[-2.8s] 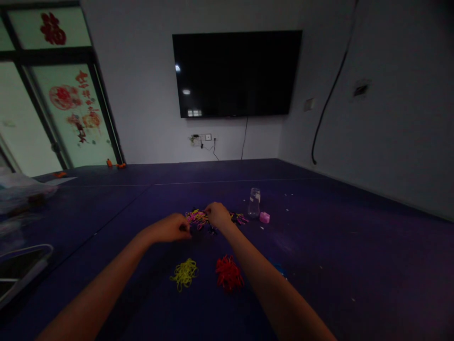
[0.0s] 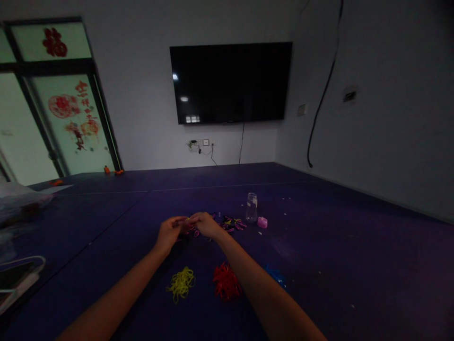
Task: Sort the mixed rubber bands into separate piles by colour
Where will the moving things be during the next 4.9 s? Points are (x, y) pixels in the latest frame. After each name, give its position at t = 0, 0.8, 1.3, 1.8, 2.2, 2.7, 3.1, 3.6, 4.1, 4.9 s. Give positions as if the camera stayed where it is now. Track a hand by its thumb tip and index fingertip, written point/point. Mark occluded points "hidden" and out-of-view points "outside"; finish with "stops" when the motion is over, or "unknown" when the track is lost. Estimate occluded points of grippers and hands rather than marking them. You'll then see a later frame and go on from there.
yellow rubber band: (184, 223) (187, 225) (185, 229) (184, 254) (181, 265) (182, 261) hidden hidden hidden hidden
left hand: (189, 223)/(188, 218) (190, 229)/(190, 225) (191, 231)/(189, 234) (184, 258)/(183, 261) (184, 271)/(180, 272) (186, 238)/(180, 242) (192, 253)/(187, 260) (180, 228)/(184, 229) (179, 230)/(182, 235) (180, 230)/(184, 231)
right hand: (196, 226)/(184, 229) (192, 229)/(187, 231) (193, 226)/(186, 226) (202, 215)/(194, 211) (207, 218)/(201, 216) (208, 225)/(205, 226) stops

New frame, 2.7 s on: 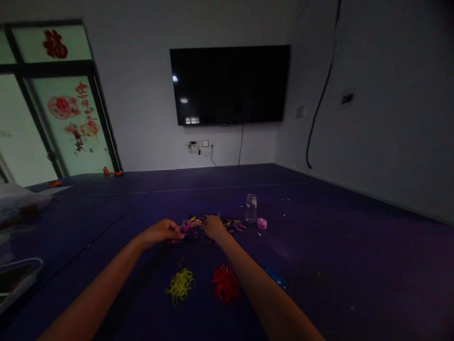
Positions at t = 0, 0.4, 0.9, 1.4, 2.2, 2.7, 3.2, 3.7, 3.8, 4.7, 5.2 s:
left hand: (186, 239)/(179, 243) (191, 254)/(186, 262) (179, 229)/(183, 230) (179, 232)/(181, 236) (179, 231)/(183, 232) (178, 230)/(182, 225) (182, 233)/(184, 234) (187, 234)/(194, 226) (188, 235)/(196, 227) (188, 231)/(193, 227) (191, 234)/(197, 227)

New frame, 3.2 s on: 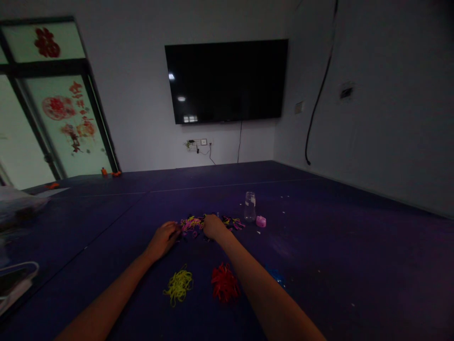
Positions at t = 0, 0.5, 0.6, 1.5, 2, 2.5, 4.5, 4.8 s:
left hand: (180, 233)/(183, 233) (186, 234)/(193, 226) (187, 235)/(195, 227) (187, 231)/(192, 227) (190, 234)/(196, 226) (189, 232)/(196, 228) (184, 226)/(187, 230) (186, 225)/(188, 226)

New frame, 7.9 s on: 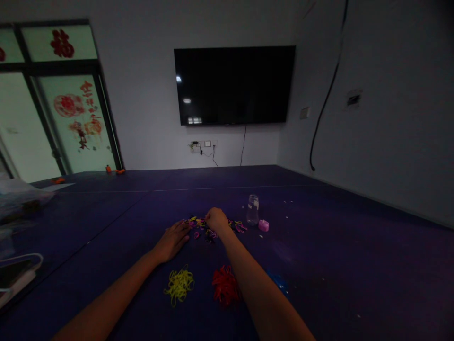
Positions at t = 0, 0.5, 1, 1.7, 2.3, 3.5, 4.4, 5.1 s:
yellow rubber band: hidden hidden hidden hidden (202, 221) (187, 227) (180, 272) hidden
right hand: (209, 221)/(206, 221) (209, 224)/(205, 222) (209, 233)/(208, 226) (209, 229)/(205, 227) (206, 223)/(202, 225) (187, 231)/(185, 227) (214, 222)/(211, 219) (214, 223)/(211, 223)

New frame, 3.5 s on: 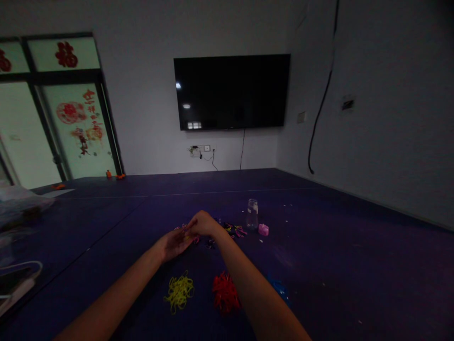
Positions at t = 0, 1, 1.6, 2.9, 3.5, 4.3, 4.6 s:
yellow rubber band: (187, 232) (179, 279) hidden hidden hidden hidden hidden
left hand: (186, 230)/(187, 229) (195, 252)/(190, 270) (195, 256)/(193, 258) (188, 235)/(190, 230) stops
right hand: (187, 236)/(184, 232) (214, 227)/(211, 224) (213, 228)/(211, 228) (191, 232)/(191, 234) (190, 236)/(186, 234) (194, 234)/(190, 230) (191, 236)/(186, 233)

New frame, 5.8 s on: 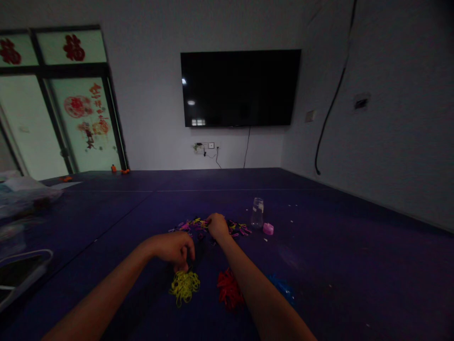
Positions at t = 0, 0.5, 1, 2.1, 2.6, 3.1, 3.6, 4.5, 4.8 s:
left hand: (185, 270)/(195, 267) (195, 236)/(197, 236) (199, 241)/(204, 239) (193, 235)/(194, 228) (186, 228)/(189, 225) (188, 231)/(192, 226) (187, 226)/(191, 227) (188, 219)/(190, 219) (188, 220)/(191, 220)

